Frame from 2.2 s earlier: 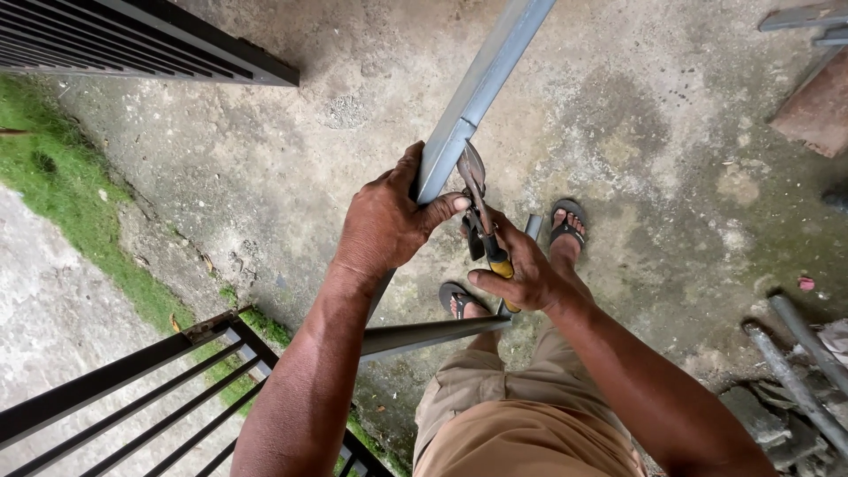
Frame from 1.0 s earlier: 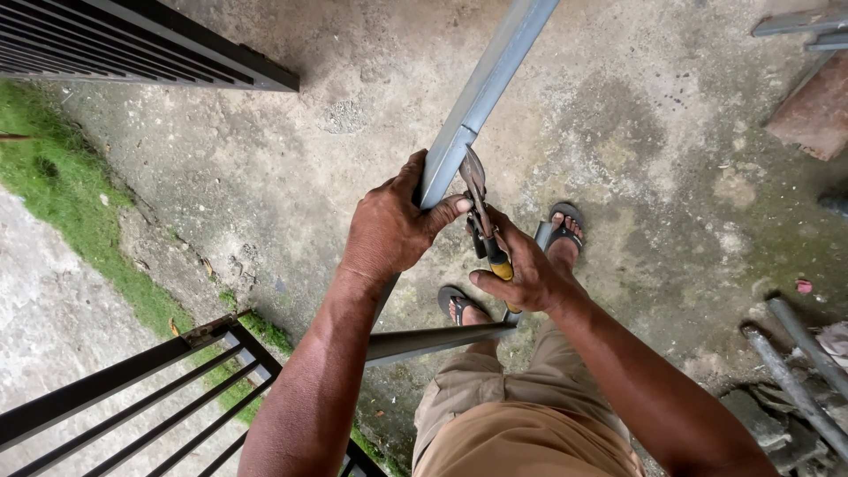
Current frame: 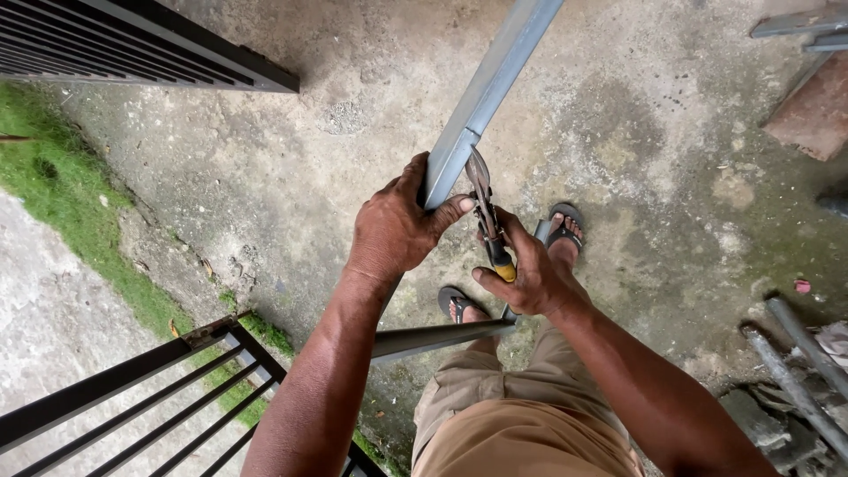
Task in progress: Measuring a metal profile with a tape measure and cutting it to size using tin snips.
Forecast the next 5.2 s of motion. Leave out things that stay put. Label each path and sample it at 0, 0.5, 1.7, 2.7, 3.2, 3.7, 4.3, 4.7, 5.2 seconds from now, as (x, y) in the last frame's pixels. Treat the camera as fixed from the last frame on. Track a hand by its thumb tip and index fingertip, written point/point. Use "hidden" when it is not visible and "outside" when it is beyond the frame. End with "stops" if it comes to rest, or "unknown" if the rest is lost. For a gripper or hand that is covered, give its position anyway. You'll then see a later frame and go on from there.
bent grey metal profile frame: (437, 337) (429, 311) (355, 191) (355, 191) (355, 191) (355, 191) (390, 243) (421, 270) (379, 245)
yellow-handled tin snips: (488, 219) (488, 201) (452, 183) (521, 288) stops
left hand: (473, 199)/(427, 158) (476, 186)/(415, 145) (486, 174)/(476, 182) (446, 252)/(447, 251) (403, 312)/(398, 312) (496, 268)/(499, 280) (496, 244)/(507, 260) (495, 225)/(502, 232) (476, 256)/(479, 257)
right hand: (477, 271)/(485, 205) (479, 257)/(488, 193) (464, 231)/(496, 166) (628, 205)/(619, 199) (648, 71)/(652, 65) outside outside (441, 5)/outside (444, 29)/(447, 25)

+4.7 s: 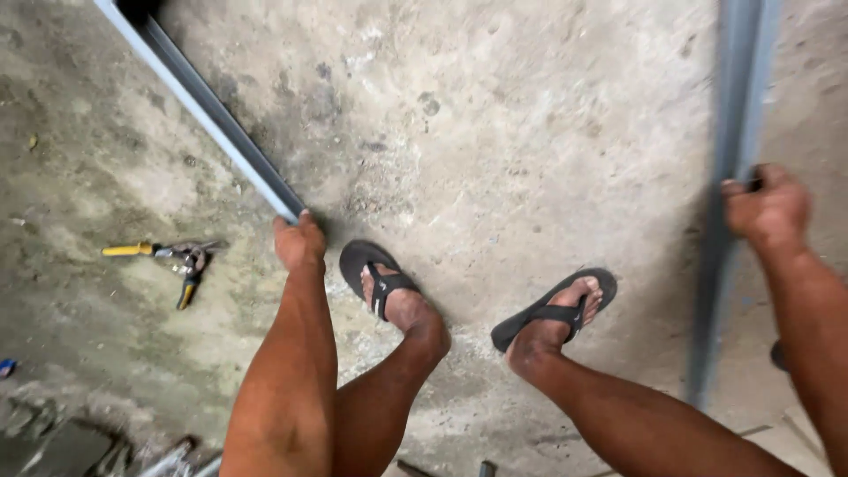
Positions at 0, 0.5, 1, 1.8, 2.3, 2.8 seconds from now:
bent grey metal profile frame: (146, 33) outside outside hidden hidden hidden
left hand: (294, 217)/(284, 224) (195, 222)/(192, 226) outside unknown
right hand: (722, 183)/(743, 188) (697, 241)/(696, 237) outside outside outside outside

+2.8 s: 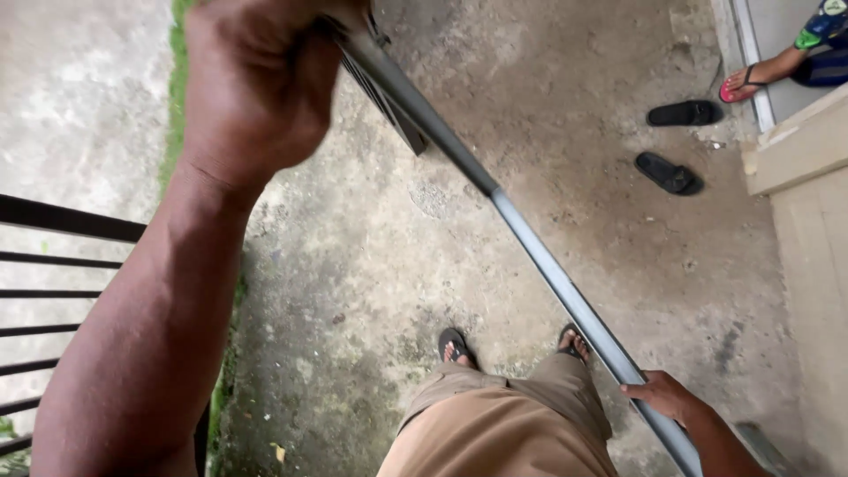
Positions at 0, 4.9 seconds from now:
bent grey metal profile frame: (437, 133) (258, 171)
left hand: (316, 18)/(357, 42) (276, 454)/(266, 450)
right hand: (619, 383)/(649, 371) (671, 247)/(678, 207)

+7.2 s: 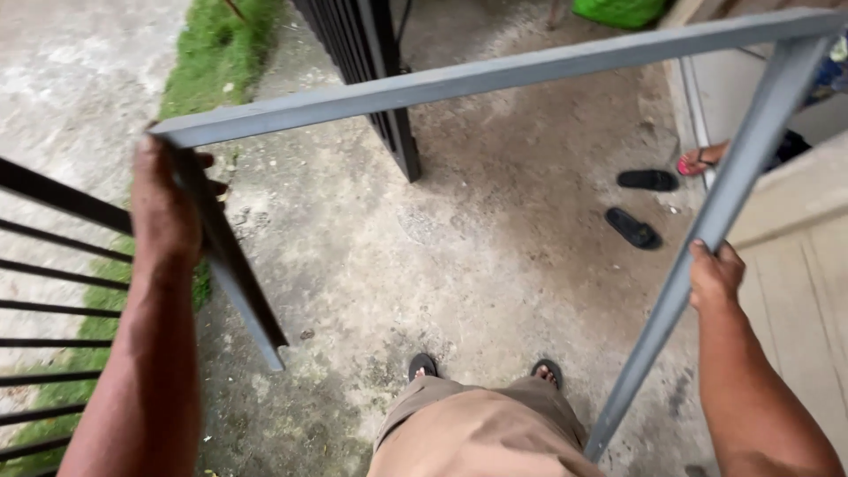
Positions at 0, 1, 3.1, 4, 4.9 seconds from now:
bent grey metal profile frame: (490, 74) (460, 68) (441, 30) (487, 28) (464, 17)
left hand: (138, 142)/(185, 141) (259, 153)/(237, 115) (237, 69)/(230, 47) (231, 121)/(224, 73) (307, 77)/(295, 47)

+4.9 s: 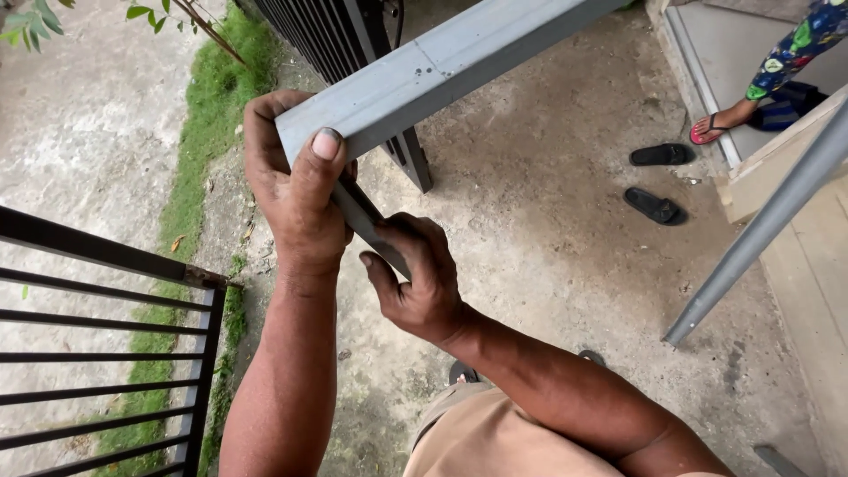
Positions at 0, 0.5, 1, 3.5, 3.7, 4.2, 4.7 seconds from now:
bent grey metal profile frame: (464, 56) (446, 63) (403, 84) (530, 102) (551, 206) (534, 349) (517, 420)
left hand: (328, 141)/(311, 111) (334, 143)/(311, 112) (338, 142)/(314, 109) (189, 119)/(247, 106) (199, 222)/(240, 194) (232, 231)/(261, 217) (272, 295)/(299, 279)
right hand: (370, 258)/(380, 228) (393, 253)/(389, 235) (422, 286)/(423, 273) outside outside outside (836, 406)/(823, 398)

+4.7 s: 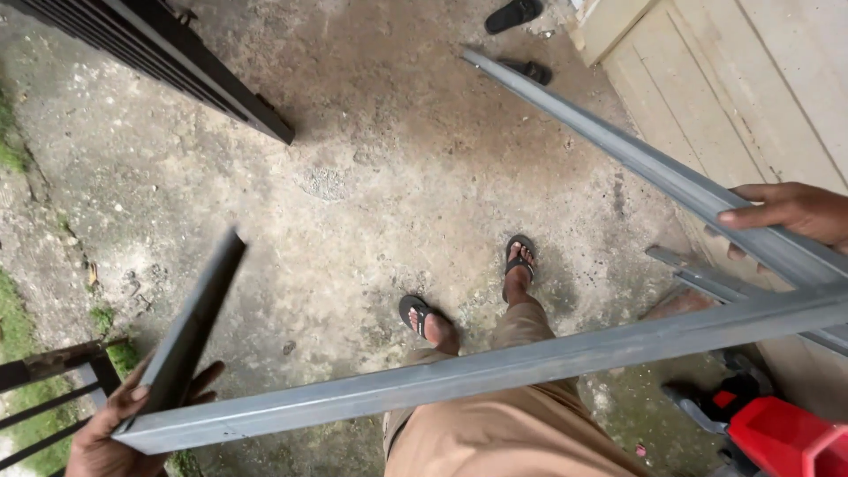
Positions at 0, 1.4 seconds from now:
bent grey metal profile frame: (490, 372) (467, 343)
left hand: (140, 395)/(171, 346) (153, 374)/(176, 383)
right hand: (726, 221)/(712, 215) (638, 176)/(651, 136)

